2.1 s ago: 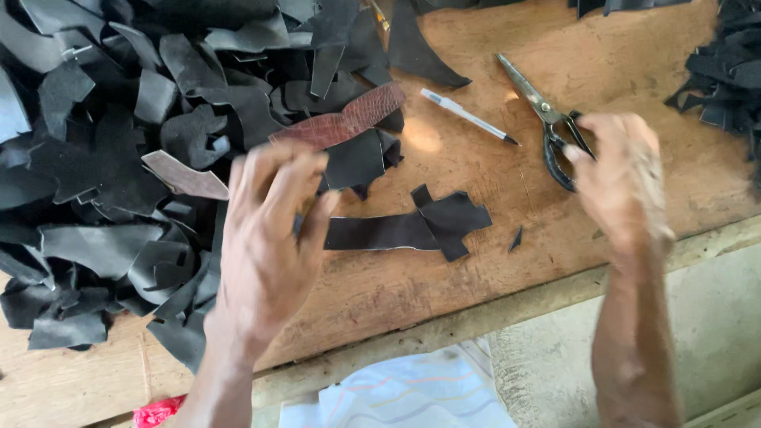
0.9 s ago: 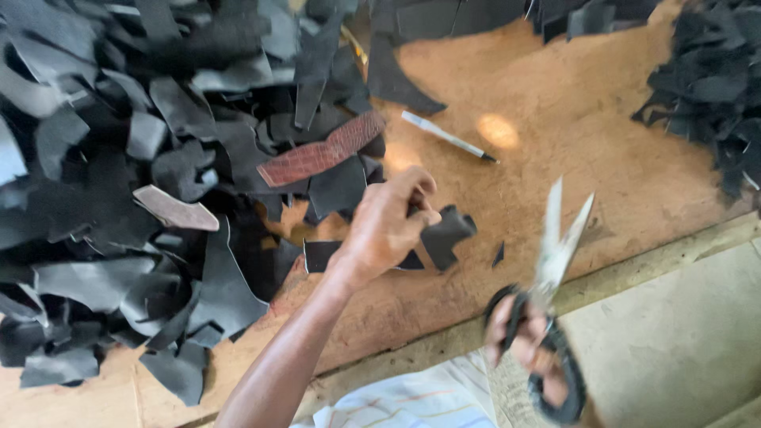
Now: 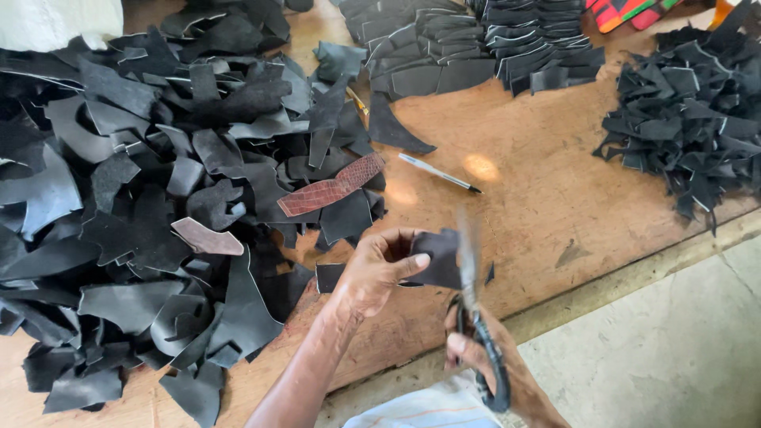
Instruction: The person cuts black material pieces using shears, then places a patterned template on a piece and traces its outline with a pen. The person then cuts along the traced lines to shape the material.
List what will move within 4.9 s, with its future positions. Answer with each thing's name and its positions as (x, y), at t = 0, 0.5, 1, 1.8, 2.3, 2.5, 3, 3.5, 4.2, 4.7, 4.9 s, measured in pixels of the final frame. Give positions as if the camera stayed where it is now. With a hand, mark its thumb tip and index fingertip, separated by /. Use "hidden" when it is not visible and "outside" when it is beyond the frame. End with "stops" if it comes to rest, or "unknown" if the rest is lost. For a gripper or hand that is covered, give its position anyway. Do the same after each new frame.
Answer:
black-handled metal shears: (471, 309) (471, 280) (455, 298) (470, 309) (471, 319) (466, 322) (459, 311) (460, 304) (461, 312) stops
small black leather piece: (436, 258) (401, 228) (396, 211) (428, 220) (402, 214) (409, 227) (410, 244) (428, 249) (431, 227) stops
left hand: (426, 261)/(428, 237) (394, 237)/(394, 215) (393, 221)/(394, 204) (429, 237)/(427, 218) (403, 224)/(403, 212) (410, 239)/(403, 224) (418, 253)/(409, 241) (436, 259)/(435, 253) (429, 237)/(434, 235) stops
right hand: (453, 339)/(450, 327) (453, 306)/(458, 304) (437, 336)/(449, 319) (448, 328)/(457, 339) (448, 351)/(462, 343) (443, 353)/(457, 339) (444, 344)/(458, 339) (442, 338)/(453, 327) (451, 360)/(441, 321) (442, 343)/(452, 330) (440, 343)/(451, 329)

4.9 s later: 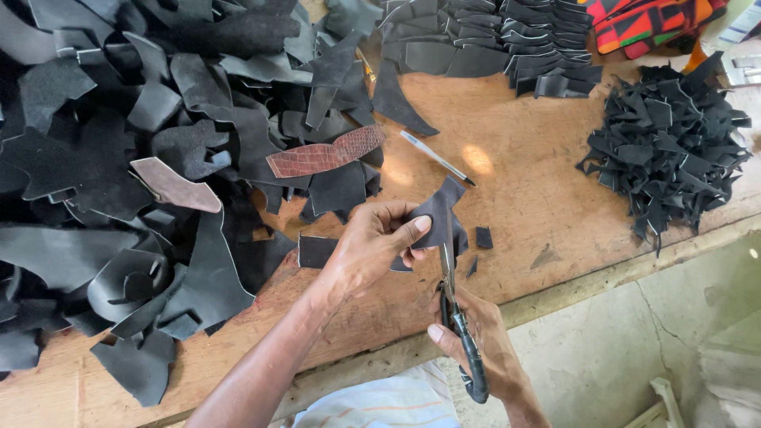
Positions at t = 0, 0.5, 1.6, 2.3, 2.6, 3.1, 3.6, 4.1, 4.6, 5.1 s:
black-handled metal shears: (451, 301) (449, 300) (447, 299) (449, 301) (449, 301) (448, 305) (456, 296) (458, 295) (473, 296) (499, 261)
small black leather piece: (436, 219) (434, 219) (432, 218) (435, 227) (433, 228) (427, 237) (437, 242) (437, 241) (456, 242) (452, 280)
left hand: (429, 221)/(436, 226) (426, 220)/(435, 222) (425, 219)/(431, 229) (426, 225)/(434, 236) (424, 224)/(432, 237) (424, 218)/(431, 225) (438, 223)/(443, 233) (437, 222)/(443, 231) (459, 224)/(463, 232) (444, 278)/(442, 267)
right hand: (429, 332)/(437, 319) (431, 327)/(437, 325) (434, 327)/(437, 330) (435, 328)/(436, 328) (436, 329)/(436, 331) (433, 335)/(438, 339) (435, 320)/(440, 320) (444, 323)/(448, 327) (458, 323)/(461, 328) (458, 289)/(469, 277)

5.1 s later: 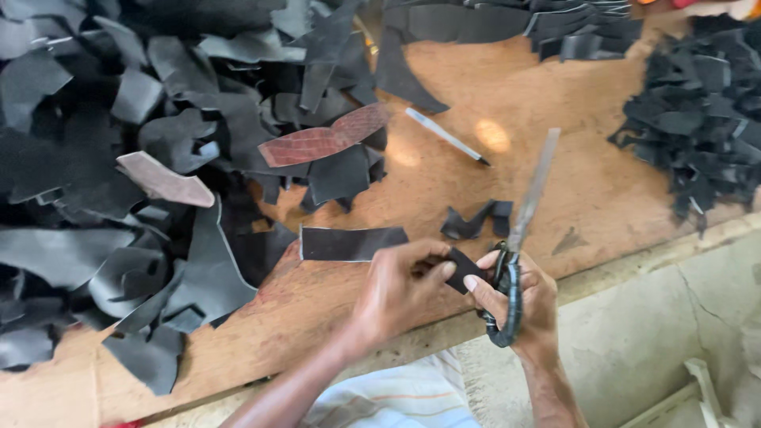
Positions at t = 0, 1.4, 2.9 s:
black-handled metal shears: (514, 250) (469, 248) (467, 194)
small black leather piece: (463, 270) (427, 266) (427, 266)
long black leather strip: (353, 244) (376, 187) (383, 208)
left hand: (451, 270)/(449, 258) (374, 207)/(356, 188) (370, 195)/(366, 177)
right hand: (468, 279)/(480, 267) (435, 282)/(450, 278) (456, 231)/(459, 223)

